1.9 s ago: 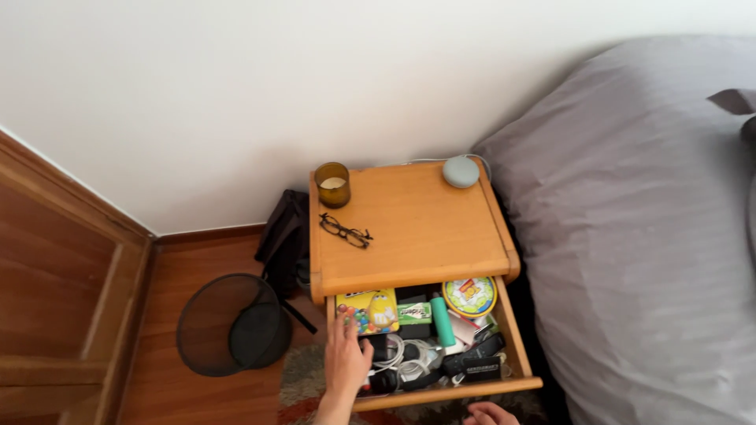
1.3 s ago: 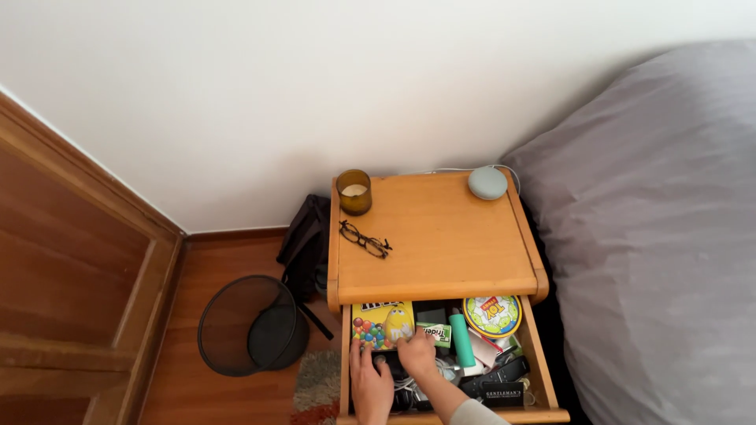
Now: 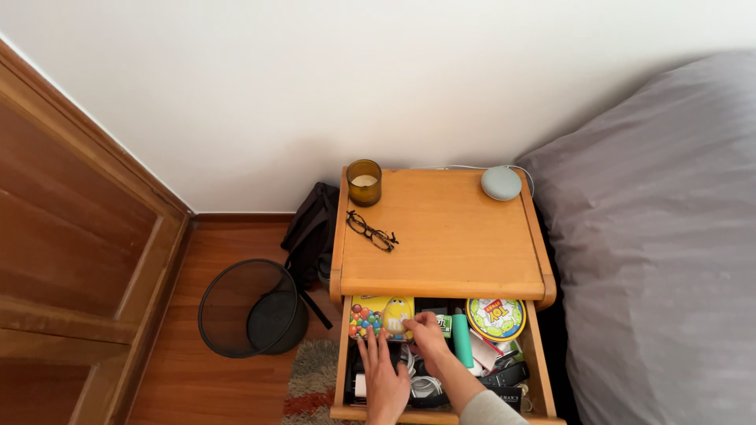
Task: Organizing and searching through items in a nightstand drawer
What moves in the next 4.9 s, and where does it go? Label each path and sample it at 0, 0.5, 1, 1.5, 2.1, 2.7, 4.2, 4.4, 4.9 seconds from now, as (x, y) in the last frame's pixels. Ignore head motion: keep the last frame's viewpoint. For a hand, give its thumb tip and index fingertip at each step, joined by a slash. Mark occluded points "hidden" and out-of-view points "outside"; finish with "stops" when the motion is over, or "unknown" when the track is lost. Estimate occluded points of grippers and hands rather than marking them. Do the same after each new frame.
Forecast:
yellow M&M's tin: (382, 318) (381, 317) (388, 342) (498, 293) (506, 251) stops
round Toy Story tin: (496, 318) (496, 318) (496, 318) (496, 318) (496, 318) (497, 320) (528, 249) (525, 231) (527, 238)
left hand: (398, 365)/(380, 331) (401, 368)/(380, 329) (357, 340)/(337, 339) (471, 314)/(461, 292) (473, 293)/(460, 270) (476, 330)/(464, 304) (497, 247)/(498, 247) (500, 244)/(501, 238) (451, 336)/(451, 319)
right hand: (405, 321)/(413, 320) (402, 319)/(413, 320) (417, 347)/(414, 347) (527, 316)/(515, 308) (536, 282)/(540, 274) (505, 335)/(504, 338) (557, 258)/(549, 253) (554, 237)/(545, 234) (537, 340)/(533, 329)

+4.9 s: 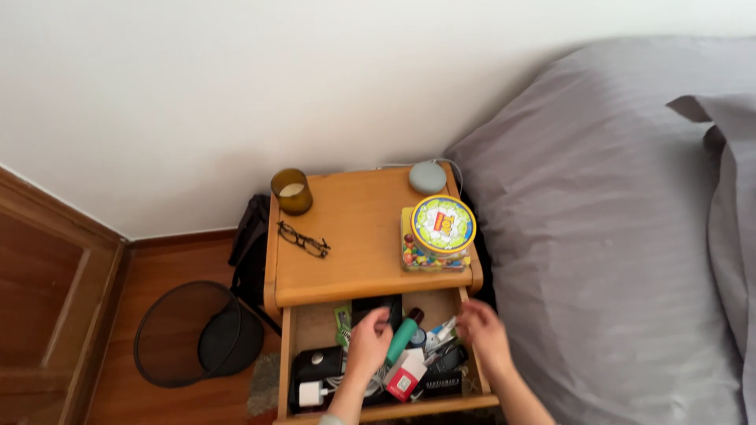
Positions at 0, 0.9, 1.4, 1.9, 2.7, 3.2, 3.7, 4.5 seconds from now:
black leather wallet: (319, 364) (319, 364) (319, 364) (325, 359) (349, 363) (383, 270) (387, 252) (386, 249)
white charger with coiled cable: (324, 390) (324, 390) (324, 390) (324, 390) (324, 390) (335, 360) (335, 354) (330, 361)
left hand: (387, 325)/(387, 309) (404, 377)/(390, 359) (396, 383)/(389, 361) (324, 375)/(326, 339) (347, 358)/(348, 345) (332, 398)/(321, 364) (329, 394)/(318, 367) (330, 379)/(324, 362)
right hand: (466, 316)/(464, 306) (425, 376)/(432, 372) (428, 378)/(430, 369) (423, 368)/(425, 353) (367, 374)/(368, 355) (392, 279)/(400, 275) (388, 272)/(402, 263) (397, 338)/(399, 324)

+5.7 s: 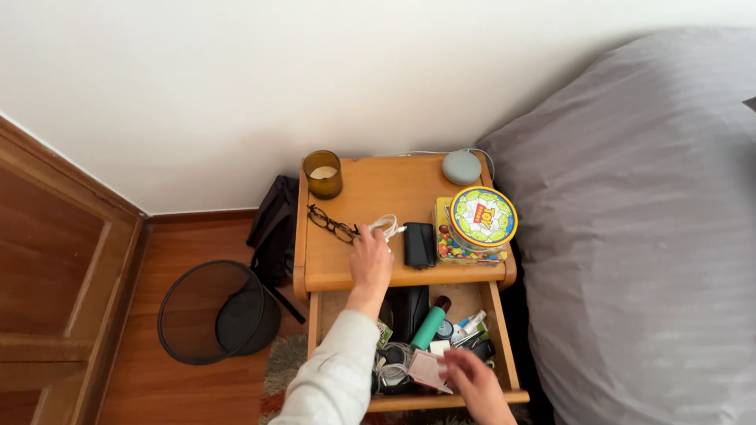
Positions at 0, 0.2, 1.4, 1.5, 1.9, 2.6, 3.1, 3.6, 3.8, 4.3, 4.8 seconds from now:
red and white QR card: (428, 369) (428, 371) (463, 349) (465, 357) (475, 363) (489, 363) stops
black smartphone: (400, 311) (400, 311) (400, 311) (400, 311) (402, 306) (366, 344) (370, 340) (400, 327) (412, 279) (415, 181) (418, 182)
black smartphone: (418, 306) (418, 306) (418, 306) (418, 306) (418, 306) (420, 302) (415, 321) (410, 318) (415, 283) hidden hidden
left hand: (391, 254)/(378, 236) (396, 254)/(381, 238) (398, 327)/(374, 305) (408, 316)/(376, 300) (417, 313)/(379, 305) (374, 342)/(362, 338) (381, 342)/(371, 326) (410, 335)/(385, 308) (414, 282)/(401, 262) (420, 179)/(409, 169) (415, 188)/(394, 171)
right hand: (452, 366)/(446, 352) (461, 389)/(455, 376) (467, 355)/(477, 341) (470, 359)/(481, 341) (479, 368)/(489, 343) (415, 322)/(435, 293) (424, 325)/(434, 328) (431, 339)/(421, 329) (446, 318)/(438, 302) (476, 399)/(470, 386) (472, 392)/(469, 380)

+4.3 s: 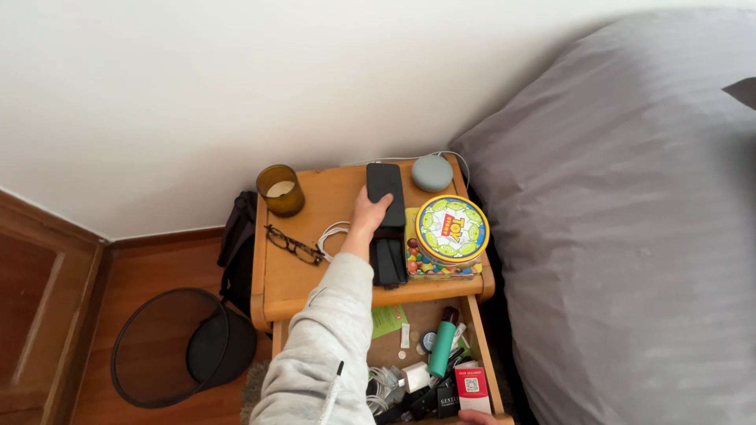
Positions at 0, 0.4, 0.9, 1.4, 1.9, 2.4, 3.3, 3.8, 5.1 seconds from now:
green leaflet: (387, 320) (387, 320) (387, 320) (367, 326) (357, 336) (389, 374) (289, 275) stops
green Trident gum pack: hidden hidden (358, 368) (358, 368) (358, 368) (358, 368) (358, 368) (358, 368) (335, 395)
left hand: (390, 194)/(379, 184) (385, 206)/(361, 188) (344, 373)/(341, 356) (351, 341)/(340, 309) (330, 350)/(334, 346) outside/(377, 394) (310, 306)/(286, 289) (328, 359)/(329, 351) (330, 407)/(323, 386)
right hand: (464, 421)/(458, 407) (459, 415)/(456, 402) (439, 394)/(441, 366) (457, 411)/(456, 389) (435, 400)/(437, 378) (399, 375)/(396, 357) (429, 413)/(423, 401) (433, 404)/(427, 391) (352, 414)/(352, 410)

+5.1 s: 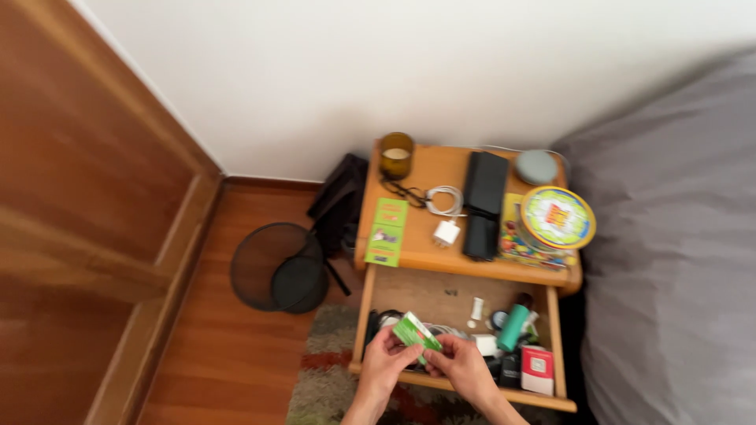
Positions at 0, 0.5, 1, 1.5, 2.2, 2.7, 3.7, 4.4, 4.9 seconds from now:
green Trident gum pack: (416, 333) (361, 326) (399, 327) (416, 314) (403, 328) (414, 320) (274, 260) (288, 296) (288, 296)
small white wrapped gum piece: hidden hidden hidden hidden (423, 341) (432, 338) hidden (421, 298) (380, 223)
left hand: (413, 340)/(407, 323) (349, 338)/(336, 317) (401, 346)/(370, 293) (404, 328)/(410, 316) (402, 344)/(403, 323) (407, 349)/(405, 328) (265, 262)/(245, 248) (418, 299)/(419, 294) (378, 228)/(375, 227)
right hand: (425, 355)/(423, 353) (378, 335)/(372, 339) (403, 354)/(401, 340) (431, 338)/(439, 308) (412, 349)/(418, 341) (414, 335)/(419, 332) (444, 334)/(447, 352) (428, 301)/(427, 291) (465, 349)/(460, 341)

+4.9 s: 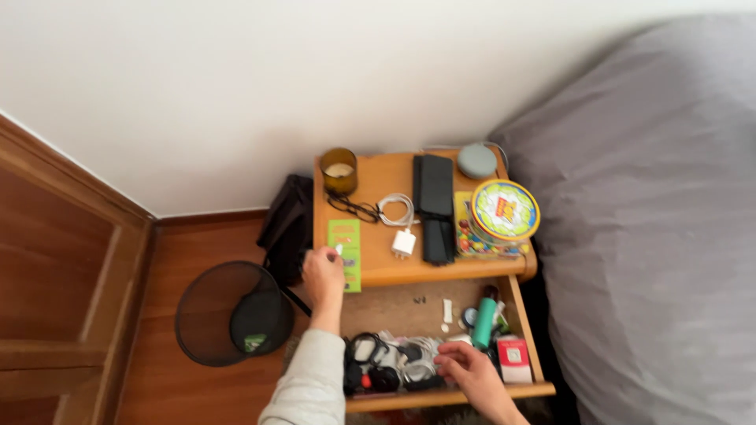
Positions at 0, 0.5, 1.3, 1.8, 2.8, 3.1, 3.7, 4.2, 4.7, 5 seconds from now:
red and white QR card: (514, 360) (514, 360) (526, 362) (521, 359) (348, 243) stops
teal-capped spray bottle: (484, 320) (484, 320) (484, 320) (484, 320) (484, 320) (484, 320) (489, 316) (442, 354) (434, 329) (417, 309)
left hand: (337, 256)/(335, 255) (430, 367)/(425, 344) (506, 367)/(510, 357) (452, 353)/(446, 346) (341, 239)/(330, 225) (414, 337)/(414, 326) (491, 338)/(476, 317) (450, 342)/(449, 344) (443, 316)/(446, 327) (415, 281)/(425, 296)
right hand: (446, 361)/(440, 353) (498, 365)/(498, 353) (525, 376)/(532, 343) (519, 363)/(514, 357) (496, 385)/(490, 374) (495, 374)/(491, 365) (530, 383)/(528, 367) (448, 382)/(455, 360) (444, 362)/(445, 368) (473, 355)/(439, 373)

